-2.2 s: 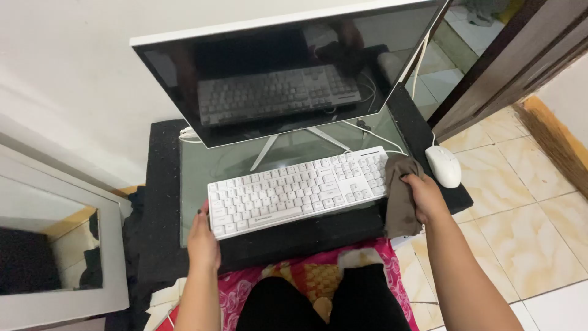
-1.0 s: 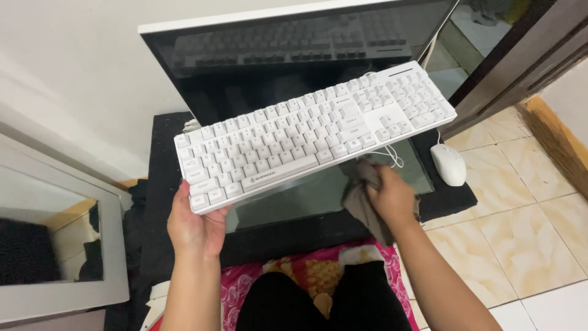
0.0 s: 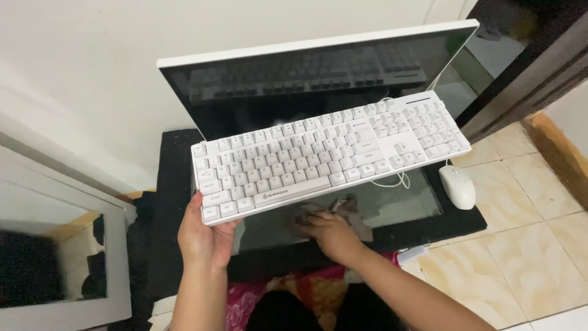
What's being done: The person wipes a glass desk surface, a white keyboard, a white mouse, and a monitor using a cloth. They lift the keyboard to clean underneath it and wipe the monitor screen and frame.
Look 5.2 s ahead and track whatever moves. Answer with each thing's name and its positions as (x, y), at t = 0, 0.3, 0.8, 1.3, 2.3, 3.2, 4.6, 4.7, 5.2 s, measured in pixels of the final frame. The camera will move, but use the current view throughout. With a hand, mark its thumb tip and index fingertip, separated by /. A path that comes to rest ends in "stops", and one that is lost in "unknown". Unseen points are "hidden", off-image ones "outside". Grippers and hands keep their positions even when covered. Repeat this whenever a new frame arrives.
white keyboard: (333, 156) (331, 158) (332, 155) (325, 153) (322, 153) (323, 152) (327, 160) (326, 164) (314, 174)
gray-brown cloth: (335, 219) (348, 211) (369, 198) (325, 215) (299, 206) hidden (334, 204) (352, 204) (387, 211)
left hand: (196, 188)/(215, 178) (197, 192)/(212, 175) (197, 191)/(214, 176) (193, 188)/(209, 173) (191, 187)/(204, 181) (191, 183)/(204, 175) (194, 191)/(208, 170) (194, 192)/(207, 174) (196, 200)/(207, 180)
right hand: (312, 231)/(298, 229) (332, 200)/(320, 188) (319, 207)/(303, 198) (300, 235)/(287, 227) (258, 216)/(254, 205) (268, 228)/(251, 211) (310, 207)/(291, 191) (317, 207)/(299, 190) (351, 220)/(339, 206)

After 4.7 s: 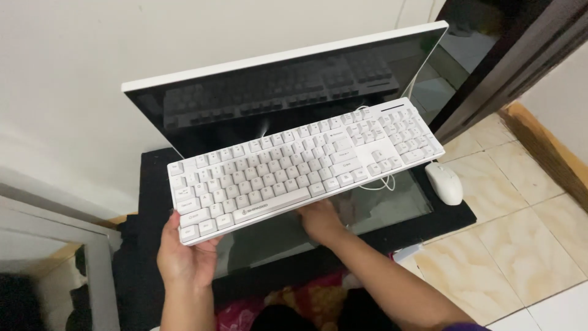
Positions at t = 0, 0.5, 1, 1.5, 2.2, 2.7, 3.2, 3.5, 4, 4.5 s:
white keyboard: (309, 171) (300, 183) (275, 208) (281, 222) (289, 224) stops
gray-brown cloth: (340, 208) (374, 211) (411, 207) (390, 168) (356, 157) (343, 161) (349, 165) (351, 165) (365, 162) (355, 154)
left hand: (177, 212)/(190, 192) (180, 219)/(190, 197) (161, 238)/(174, 219) (176, 244)/(188, 232) (195, 235)/(191, 250) (184, 226)/(183, 240) (178, 227)/(185, 235) (181, 226)/(186, 240) (182, 227)/(181, 250) (182, 226)/(180, 249)
right hand: (306, 214)/(286, 198) (340, 224)/(327, 211) (386, 218)/(371, 208) (406, 155)/(400, 142) (341, 159)/(322, 148) (339, 167)/(321, 162) (350, 173)/(333, 174) (329, 169)/(313, 163) (361, 163)/(353, 155) (342, 160)/(332, 148)

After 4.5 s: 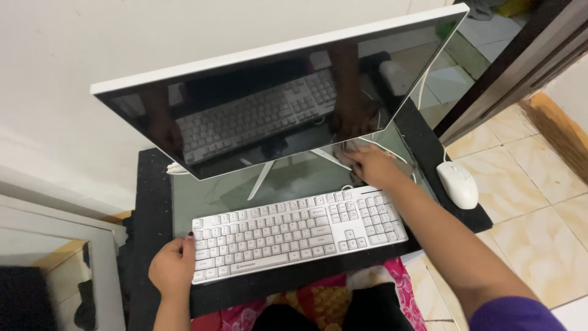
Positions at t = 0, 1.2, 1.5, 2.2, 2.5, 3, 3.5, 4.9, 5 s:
gray-brown cloth: (369, 160) (405, 155) (409, 152) (340, 174) (294, 227) (231, 235) (153, 250) (175, 192) (172, 193)
left hand: (188, 238)/(185, 261) (181, 238)/(184, 230) (184, 241)/(186, 231) (199, 239)/(196, 230) (281, 237)/(253, 201) (181, 237)/(192, 230) (199, 231)/(192, 214) (218, 183)/(220, 181) (218, 186)/(220, 173)
right hand: (355, 166)/(344, 153) (387, 152)/(371, 137) (387, 142)/(380, 124) (345, 180)/(337, 172) (311, 207)/(296, 192) (345, 223)/(332, 202) (357, 252)/(346, 244) (316, 285)/(304, 280) (318, 284)/(303, 280)

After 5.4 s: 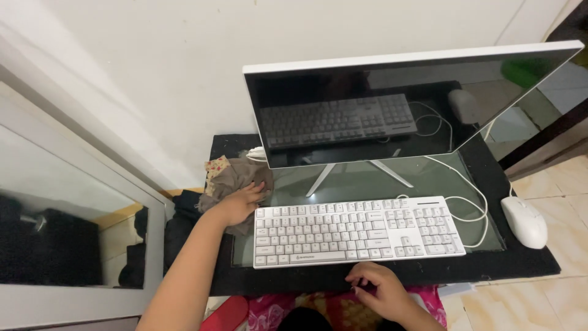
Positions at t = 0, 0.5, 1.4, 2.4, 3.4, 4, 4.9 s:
white keyboard: (356, 232) (356, 232) (356, 232) (356, 232) (352, 232) (375, 215) (353, 219)
gray-brown cloth: (235, 186) (243, 173) (256, 177) (222, 218) (268, 283) (276, 252) (321, 280)
left hand: (256, 204)/(269, 193) (291, 174)/(297, 171) (309, 177)/(316, 170) (246, 249)/(250, 227) (239, 233)/(246, 216) (243, 222)/(251, 207) (302, 237)/(306, 231)
right hand: (355, 286)/(346, 281) (354, 283)/(347, 278) (353, 284)/(347, 280) (390, 276)/(383, 210) (385, 274)/(379, 211) (409, 238)/(407, 221) (356, 258)/(358, 241)

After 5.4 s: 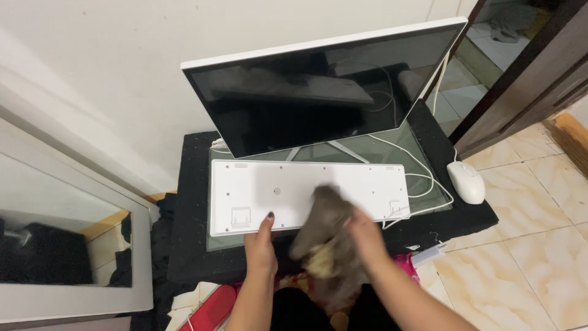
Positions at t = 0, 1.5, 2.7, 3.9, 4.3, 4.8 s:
white keyboard: (310, 197) (314, 207) (300, 200) (313, 224) (315, 228) (307, 228)
gray-brown cloth: (329, 246) (316, 195) (357, 191) (383, 219) (263, 230) (358, 203)
left hand: (270, 217)/(260, 204) (270, 228)/(267, 209) (253, 230)/(262, 205) (224, 237)/(240, 205) (232, 226)/(235, 202) (220, 237)/(228, 209)
right hand: (346, 225)/(342, 213) (284, 199)/(279, 171) (348, 188)/(355, 159) (390, 227)/(381, 199) (257, 251)/(236, 231) (368, 191)/(359, 181)

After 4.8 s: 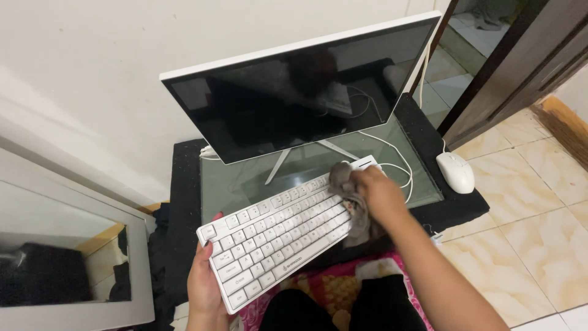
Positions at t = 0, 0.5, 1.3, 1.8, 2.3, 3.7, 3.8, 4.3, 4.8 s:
white keyboard: (300, 230) (305, 231) (303, 226) (303, 226) (305, 227) (310, 222) stops
gray-brown cloth: (352, 200) (323, 220) (382, 200) (318, 217) (317, 218) (305, 235) (305, 237) (325, 212) (329, 206)
left hand: (212, 244)/(220, 215) (217, 245)/(223, 214) (220, 247)/(225, 211) (220, 250)/(225, 214) (222, 250)/(227, 215) (229, 249)/(234, 214) (227, 248)/(234, 216) (230, 252)/(236, 220) (231, 252)/(239, 222)
right hand: (361, 189)/(352, 178) (288, 239)/(291, 222) (400, 177)/(404, 174) (312, 238)/(298, 228) (313, 235)/(299, 231) (286, 255)/(270, 248) (287, 259)/(271, 257) (306, 213)/(293, 210) (304, 210)/(290, 206)

